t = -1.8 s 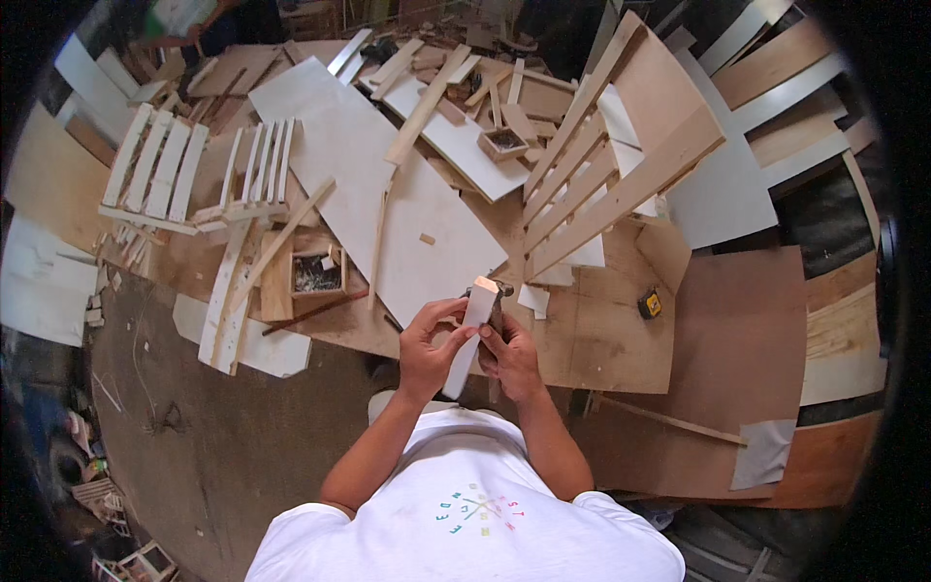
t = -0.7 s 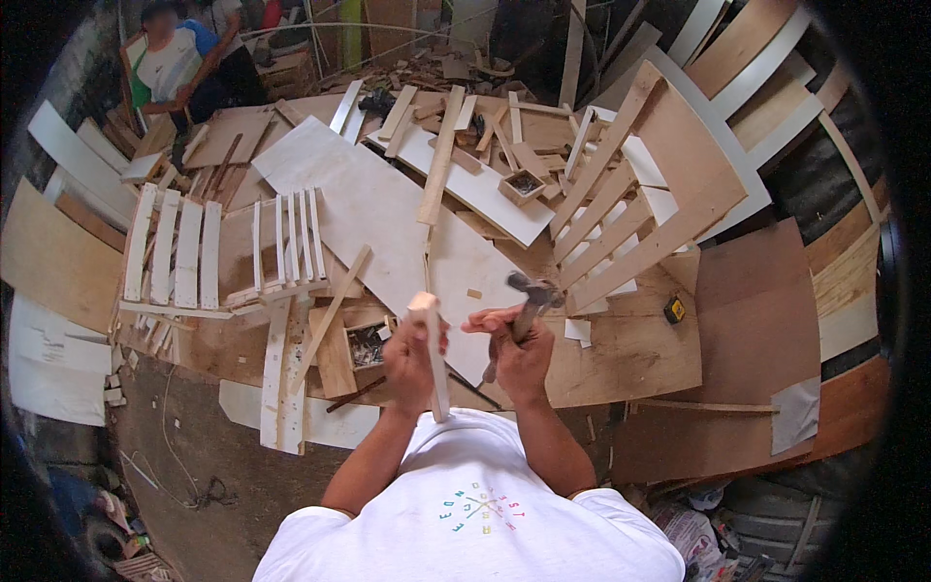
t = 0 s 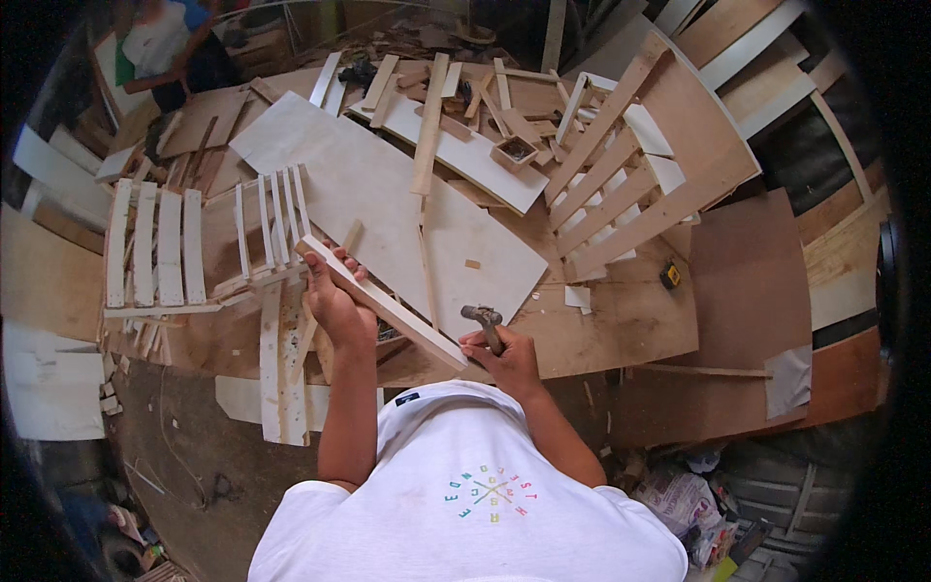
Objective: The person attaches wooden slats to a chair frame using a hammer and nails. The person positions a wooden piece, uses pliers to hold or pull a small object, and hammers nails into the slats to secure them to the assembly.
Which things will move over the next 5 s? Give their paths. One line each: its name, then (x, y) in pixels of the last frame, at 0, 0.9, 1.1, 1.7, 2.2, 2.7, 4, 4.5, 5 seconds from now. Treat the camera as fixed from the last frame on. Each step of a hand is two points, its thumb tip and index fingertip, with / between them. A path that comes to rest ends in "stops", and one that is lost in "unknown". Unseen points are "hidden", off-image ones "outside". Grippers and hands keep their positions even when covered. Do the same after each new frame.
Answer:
white-faced wooden slat: (383, 304) (372, 280) (380, 277) (382, 280) (374, 313) (383, 346) (344, 431) (270, 437) (311, 463)
wooden-handled hammer: (492, 336) (482, 316) (483, 306) (491, 306) (507, 331) (501, 336) (513, 340) stops
left hand: (306, 256)/(327, 246) (379, 264)/(389, 281) (389, 260)/(399, 284) (387, 265)/(397, 277) (384, 308)/(389, 314) (391, 344)/(394, 346) (339, 417)/(360, 407) (264, 429)/(283, 416) (318, 480)/(304, 430)
right hand: (465, 350)/(469, 345) (451, 327)/(453, 326) (453, 319)/(459, 323) (462, 317)/(465, 316) (499, 337)/(506, 331) (501, 343)/(504, 327) (400, 490)/(410, 489) (319, 479)/(332, 487) (319, 461)/(328, 479)

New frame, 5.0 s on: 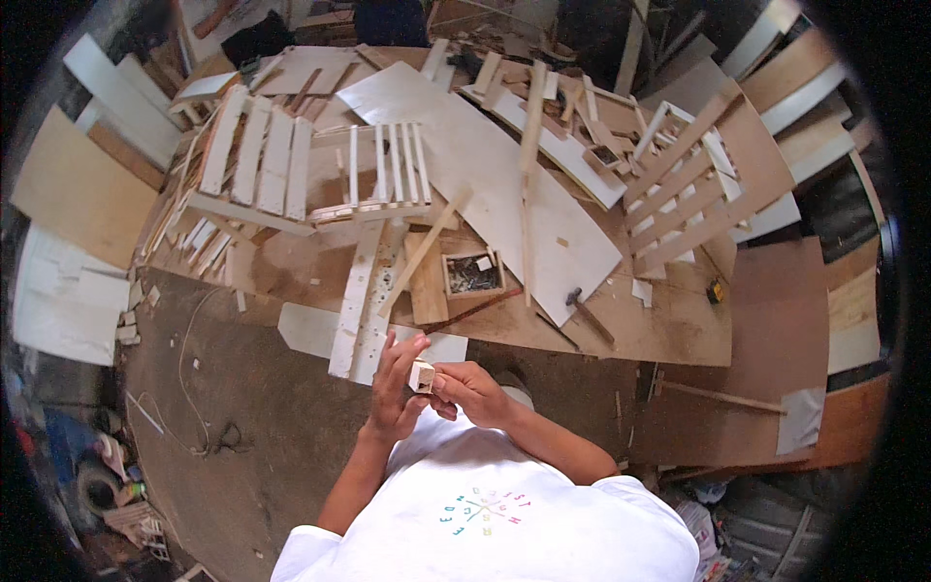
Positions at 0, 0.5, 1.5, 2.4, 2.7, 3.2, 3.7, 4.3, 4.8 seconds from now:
white-faced wooden slat: (422, 378) (440, 358) (536, 222) (537, 176) (529, 175) (555, 233) (576, 317) (461, 439) (418, 474)
black pliers: hidden hidden hidden (564, 103) (578, 119) (582, 333) (599, 373) (528, 471) (499, 500)
left hand: (430, 396)/(421, 343) (438, 368)/(440, 346) (535, 216)/(536, 226) (533, 156)/(541, 169) (519, 149)/(526, 159) (555, 224)/(557, 231) (587, 330)/(577, 293) (508, 448)/(515, 400) (475, 491)/(477, 438)
right hand: (434, 375)/(433, 400) (459, 358)/(451, 382) (586, 192)/(580, 195) (569, 111)/(572, 117) (590, 129)/(587, 136) (572, 302)/(562, 316) (615, 377)/(575, 379) (533, 470)/(508, 476) (498, 504)/(482, 502)

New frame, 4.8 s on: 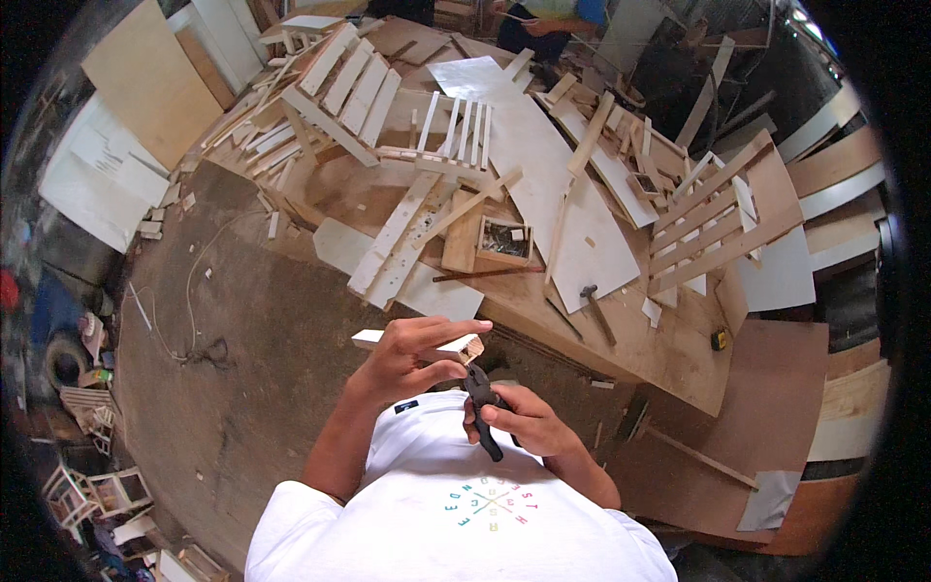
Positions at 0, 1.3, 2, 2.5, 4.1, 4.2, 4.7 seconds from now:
white-faced wooden slat: (419, 343) (332, 288) (485, 317) (552, 294) (615, 313) (623, 309) (630, 299)
black pliers: (484, 410) (471, 399) (536, 376) (596, 365) (633, 324) stops
left hand: (469, 374)/(484, 325) (305, 250)/(329, 257) (527, 324)/(520, 323) (583, 300)/(577, 301) (550, 284)/(548, 280) (523, 307)/(521, 304) (516, 308)/(514, 300)
right hand: (483, 411)/(465, 413) (469, 411)/(475, 406) (523, 396)/(517, 393) (594, 372)/(566, 360) (605, 316)/(610, 307) (614, 310)/(622, 299) (623, 301)/(628, 288)

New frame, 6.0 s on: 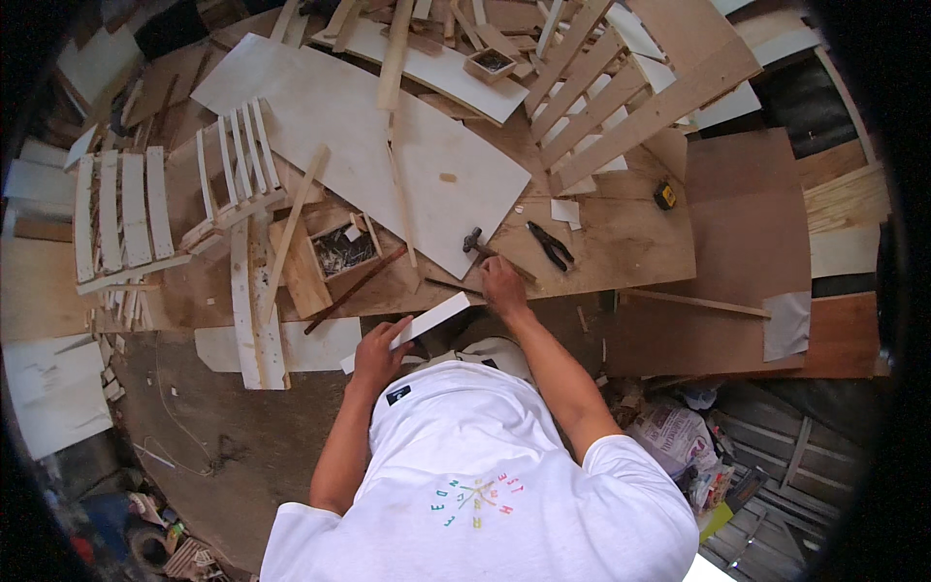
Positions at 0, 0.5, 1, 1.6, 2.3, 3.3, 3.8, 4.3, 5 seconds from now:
white-faced wooden slat: (409, 330) (456, 328) (455, 307) stops
wooden-handled hammer: (495, 255) (495, 255) (495, 255) (495, 255) (495, 255) (495, 255) (498, 255) (542, 264) (552, 305)
left hand: (410, 346)/(410, 318) (461, 336)/(465, 313) (453, 317)/(463, 292) (467, 311)/(470, 286) (468, 311)/(472, 287) (508, 312)/(505, 288) (514, 297)/(512, 289) stops
right hand: (483, 271)/(489, 267) (537, 295)/(533, 291) (537, 289)/(532, 283) (523, 287)/(525, 282) (525, 293)/(525, 287) (516, 293)/(518, 277) (518, 274)/(519, 259) (547, 282)/(546, 279) (553, 325)/(555, 326)

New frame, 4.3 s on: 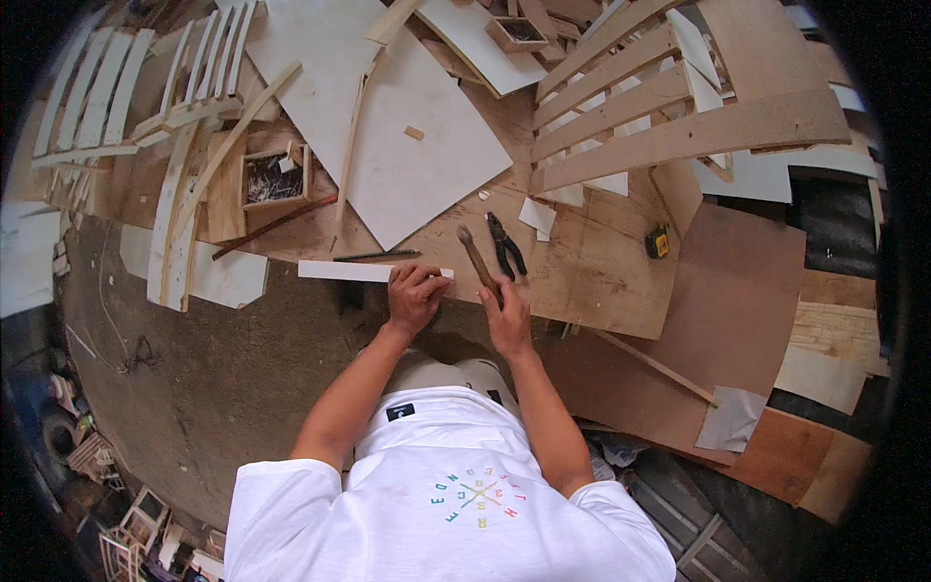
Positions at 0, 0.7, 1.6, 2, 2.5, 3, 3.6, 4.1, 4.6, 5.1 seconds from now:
white-faced wooden slat: (375, 272) (376, 271) (376, 267) (377, 269) (376, 268) (376, 268) (418, 264) (352, 322) (384, 300) (303, 292)
wooden-handled hammer: (479, 265) (477, 316) (489, 309) (465, 315) (460, 316) (461, 316) (497, 273) (476, 224) (454, 257) (465, 235)
left hand: (444, 285)/(446, 282) (445, 285)/(447, 282) (440, 285)/(445, 270) (429, 285)/(441, 266) (429, 287)/(441, 266) (430, 288)/(439, 267) (421, 274)/(433, 241) (336, 280)/(352, 220) (397, 288)/(390, 254) (314, 292)/(292, 265)
right hand: (488, 287)/(489, 282) (480, 336)/(483, 337) (484, 331)/(484, 334) (461, 337)/(467, 340) (451, 334)/(455, 339) (452, 334)/(452, 340) (486, 292)/(468, 301) (471, 242)/(453, 254) (452, 269)/(452, 268) (458, 258)/(475, 235)

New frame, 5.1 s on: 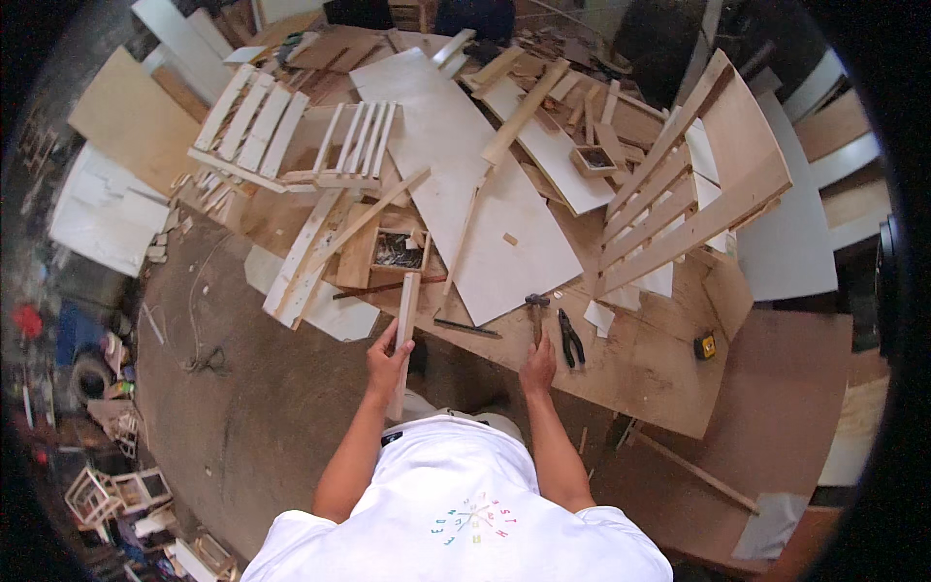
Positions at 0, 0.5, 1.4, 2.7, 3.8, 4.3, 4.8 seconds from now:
white-faced wooden slat: (403, 343) (374, 278) (387, 282) (396, 297) (432, 323) (433, 324) (441, 322)
thin dark metal file: (467, 327) (464, 324) (469, 302) (484, 330) (515, 339) stops
left hand: (412, 344)/(399, 321) (384, 271)/(372, 270) (381, 272)/(376, 271) (386, 290)/(391, 292) (428, 320)/(428, 322) (429, 321)/(431, 332) (497, 359)/(499, 346)
right hand: (529, 346)/(545, 329) (443, 318)/(450, 313) (485, 322)/(487, 314) (492, 341)/(492, 340) (528, 346)/(532, 347) (512, 353)/(517, 351) (500, 350)/(504, 346)

